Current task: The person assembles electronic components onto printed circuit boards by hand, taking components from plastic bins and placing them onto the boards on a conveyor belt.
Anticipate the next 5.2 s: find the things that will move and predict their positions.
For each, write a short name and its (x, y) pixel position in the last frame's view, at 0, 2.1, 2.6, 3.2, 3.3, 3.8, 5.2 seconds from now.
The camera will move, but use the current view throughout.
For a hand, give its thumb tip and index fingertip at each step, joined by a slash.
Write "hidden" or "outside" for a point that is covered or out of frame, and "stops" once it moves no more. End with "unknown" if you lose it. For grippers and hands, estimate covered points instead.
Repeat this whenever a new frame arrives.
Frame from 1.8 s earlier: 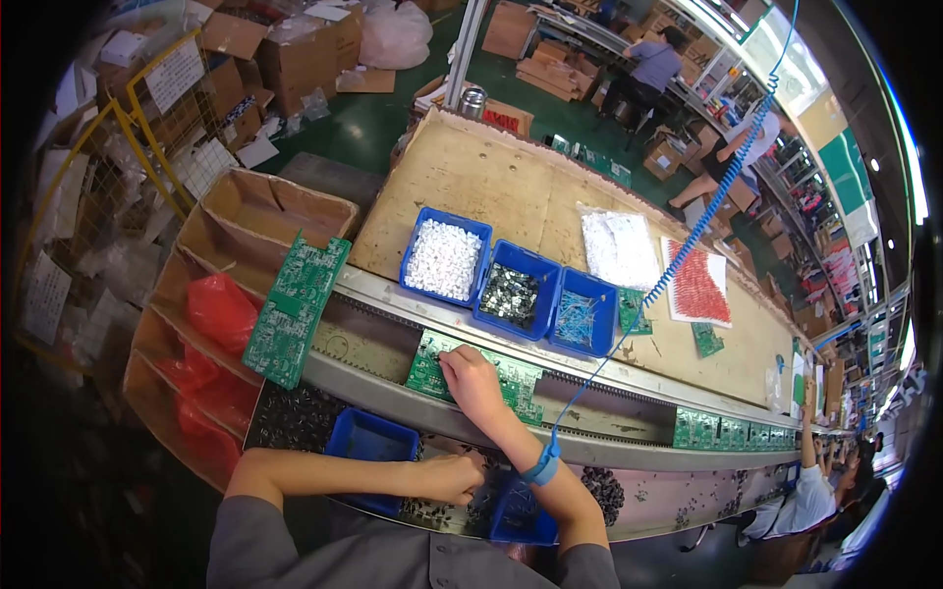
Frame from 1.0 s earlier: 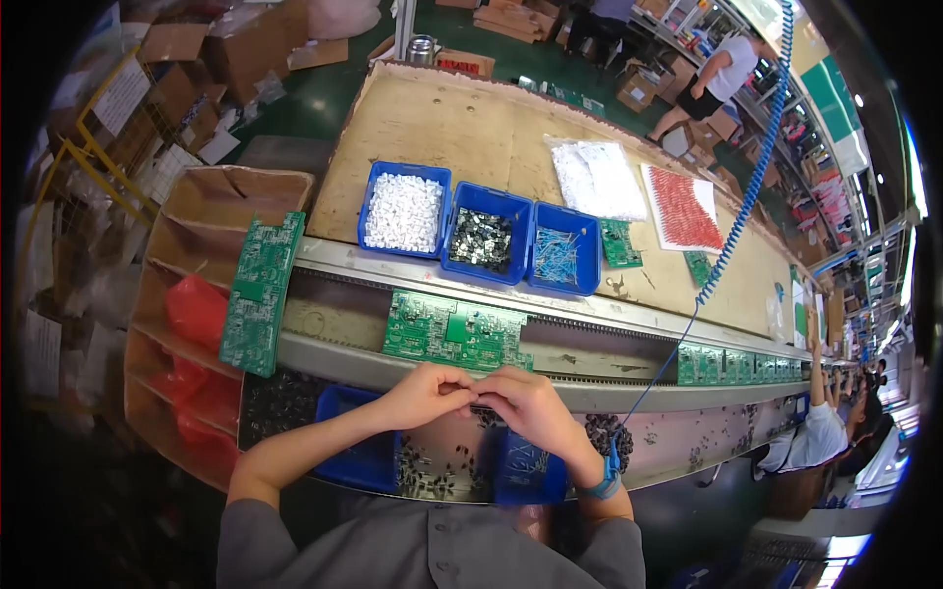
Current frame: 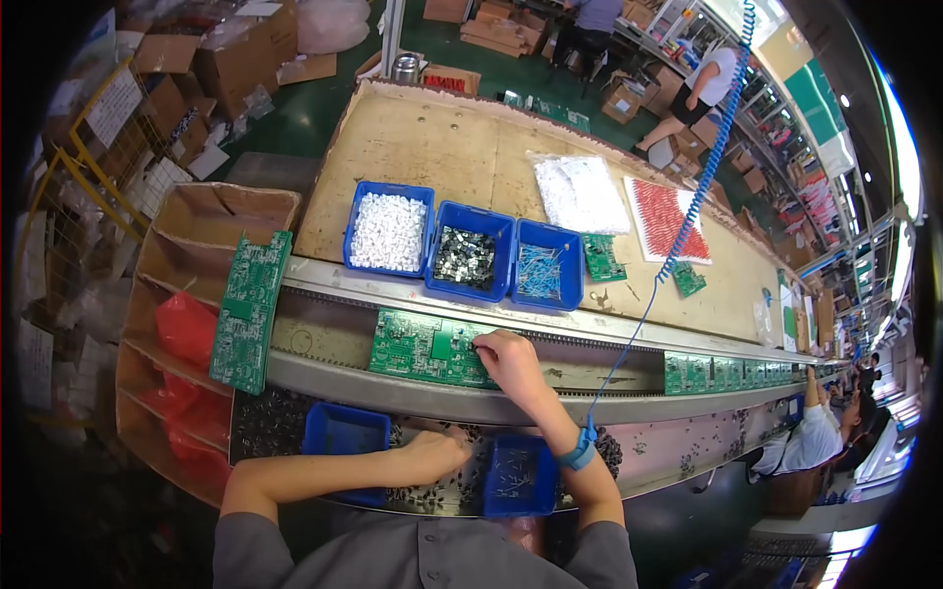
left hand: (444, 463)/(452, 456) (452, 351)/(459, 344) (453, 352)/(457, 348) (457, 349)/(460, 347) (458, 349)/(462, 346) (453, 357)/(456, 347) (365, 444)/(360, 442)
right hand: (483, 349)/(478, 342) (504, 484)/(502, 482) (495, 488)/(502, 484) (499, 489)/(502, 484) (500, 489)/(504, 483) (511, 480)/(513, 473) (486, 373)/(484, 367)

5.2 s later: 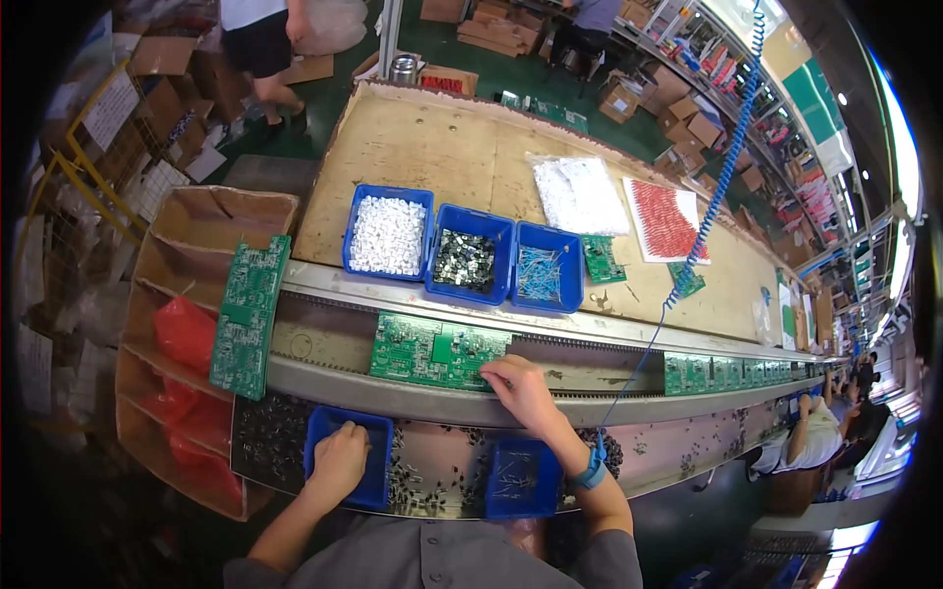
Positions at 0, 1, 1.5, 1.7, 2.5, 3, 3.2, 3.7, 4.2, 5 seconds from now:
left hand: (366, 448)/(361, 445) (372, 452)/(369, 448) (371, 453)/(367, 448) (371, 454)/(367, 448) (370, 452)/(367, 446) (370, 451)/(370, 446) (369, 453)/(372, 446) (432, 395)/(436, 388) (468, 371)/(469, 365) (467, 371)/(467, 366)
right hand: (487, 376)/(485, 370) (481, 376)/(478, 370) (481, 373)/(477, 368) (481, 374)/(477, 369) (481, 372)/(477, 369) (479, 376)/(475, 371) (478, 378)/(473, 371) (521, 472)/(520, 469) (516, 475)/(516, 474) (511, 475)/(511, 468)

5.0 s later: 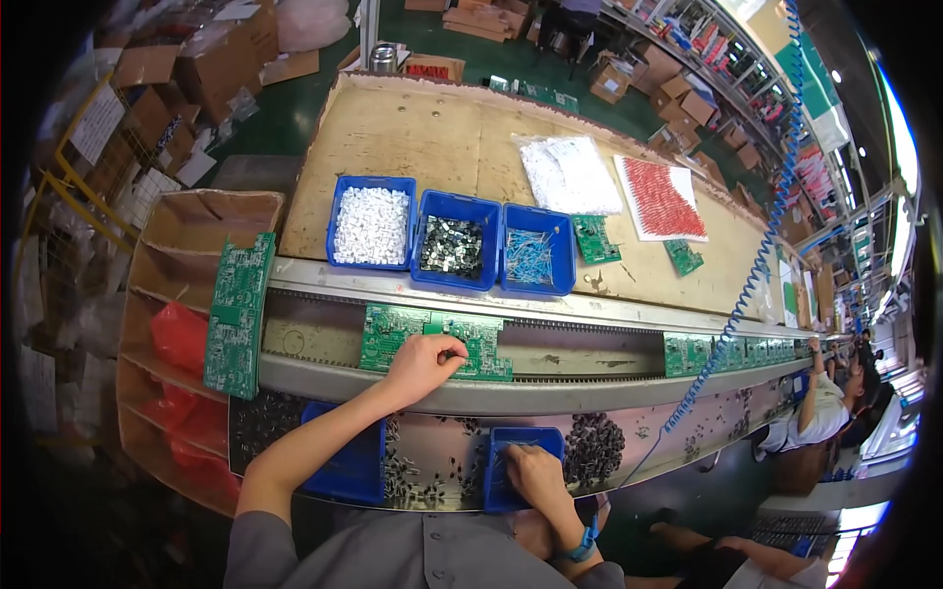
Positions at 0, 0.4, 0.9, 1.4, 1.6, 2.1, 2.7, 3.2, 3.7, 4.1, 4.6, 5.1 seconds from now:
left hand: (460, 359)/(460, 354) (463, 359)/(462, 355) (459, 370)/(460, 352) (358, 454)/(359, 441) (358, 453)/(361, 444) (359, 455)/(360, 451) (368, 458)/(374, 448) (359, 393)/(362, 382) (382, 349)/(382, 341) (385, 351)/(386, 348) (389, 358)/(387, 355) (341, 400)/(342, 389)
right hand: (511, 463)/(511, 457) (513, 459)/(516, 451) (523, 449)/(522, 440) (466, 385)/(458, 373) (422, 357)/(416, 349) (402, 348)/(397, 341) (403, 350)/(399, 344) (404, 355)/(397, 352) (431, 383)/(423, 368) (565, 414)/(565, 403) (572, 451)/(576, 435) (573, 444)/(575, 436)

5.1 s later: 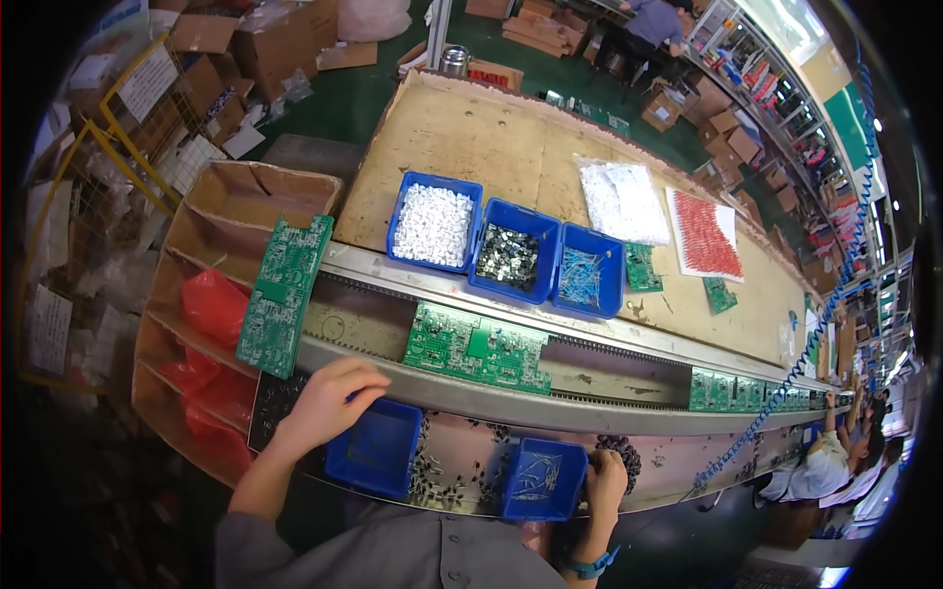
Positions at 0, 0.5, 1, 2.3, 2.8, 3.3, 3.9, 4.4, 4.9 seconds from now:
small black capacitor: hidden hidden hidden (312, 422) (423, 409) (469, 412) (462, 445) (467, 390) (465, 361)
left hand: (378, 394)/(381, 382) (309, 437)/(308, 418) (307, 434)/(308, 425) (311, 428)/(309, 420) (414, 414)/(418, 405) (457, 414)/(465, 409) (456, 453)/(459, 450) (436, 420)/(436, 406) (292, 316)/(274, 278)
right hand: (590, 464)/(593, 457) (603, 461)/(609, 456) (560, 388)/(561, 380) (541, 386)/(538, 379) (515, 401)/(512, 379) (482, 417)/(475, 404) (475, 449)/(463, 439) (476, 397)/(470, 387) (474, 366)/(468, 359)

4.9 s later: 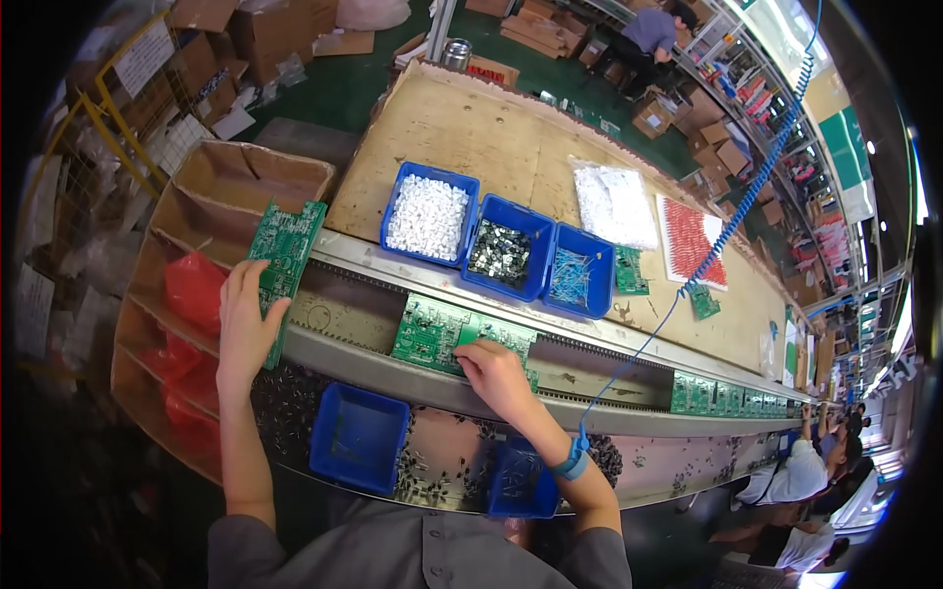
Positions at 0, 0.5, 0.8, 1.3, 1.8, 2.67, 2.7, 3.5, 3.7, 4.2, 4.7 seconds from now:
green printed circuit board: (463, 340) (463, 340) (463, 340) (471, 344) (585, 371) (631, 382) stops
green printed circuit board: (274, 281) (274, 281) (274, 282) (276, 270) (426, 337) (458, 340) stops
left hand: (280, 303)/(264, 262) (280, 302)/(240, 261) (289, 304)/(244, 259) (279, 300)/(247, 253) (386, 380)/(413, 326) (446, 370)/(462, 343) (448, 371)/(466, 344) (400, 218)/(402, 210) (408, 213)/(411, 205) (404, 208)/(407, 209) (406, 204)/(407, 205)
right hand: (462, 360)/(457, 354) (460, 362)/(454, 355) (457, 363)/(453, 358) (380, 380)/(387, 345) (523, 393)/(525, 379) (502, 324)/(506, 304) (491, 309)/(494, 290) (456, 226)/(454, 222) (465, 257)/(466, 253) (498, 336)/(502, 329) (489, 335)/(486, 327)

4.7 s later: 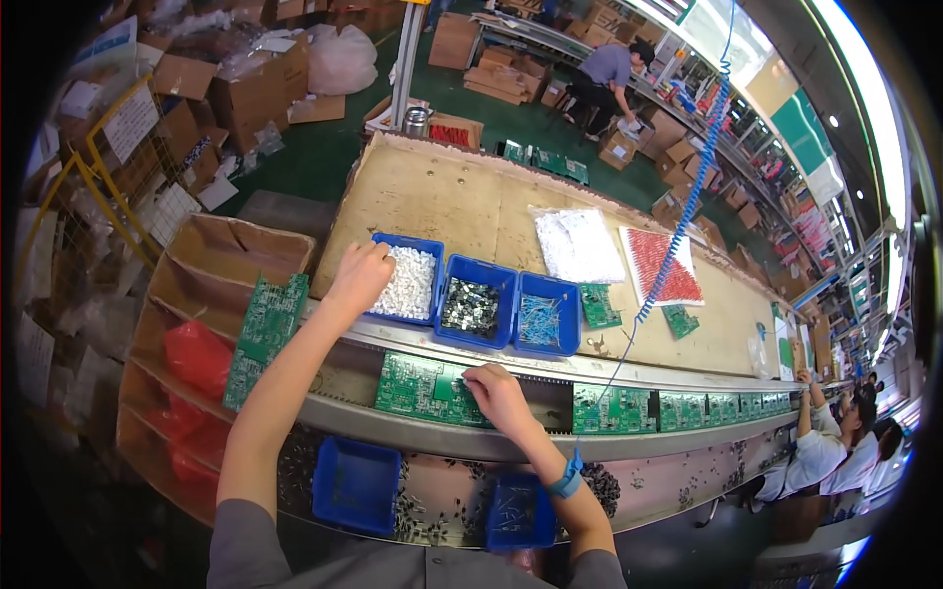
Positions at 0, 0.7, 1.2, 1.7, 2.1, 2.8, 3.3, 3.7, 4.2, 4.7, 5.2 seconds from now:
left hand: (382, 269)/(382, 271) (415, 288)/(418, 276) (398, 358)/(401, 351) (384, 361)/(385, 355) (388, 364)/(391, 360) (388, 369)/(390, 365) (468, 322)/(474, 321) (478, 314)/(478, 313) (482, 310)/(487, 302) (409, 392)/(412, 387) (410, 395)/(412, 390)
right hand: (470, 383)/(467, 376) (463, 384)/(456, 379) (464, 383)/(460, 376) (486, 315)/(487, 318) (486, 312)/(487, 315) (494, 322)/(491, 314) (499, 392)/(494, 384) (478, 388)/(475, 381) (466, 384)/(462, 378) stops

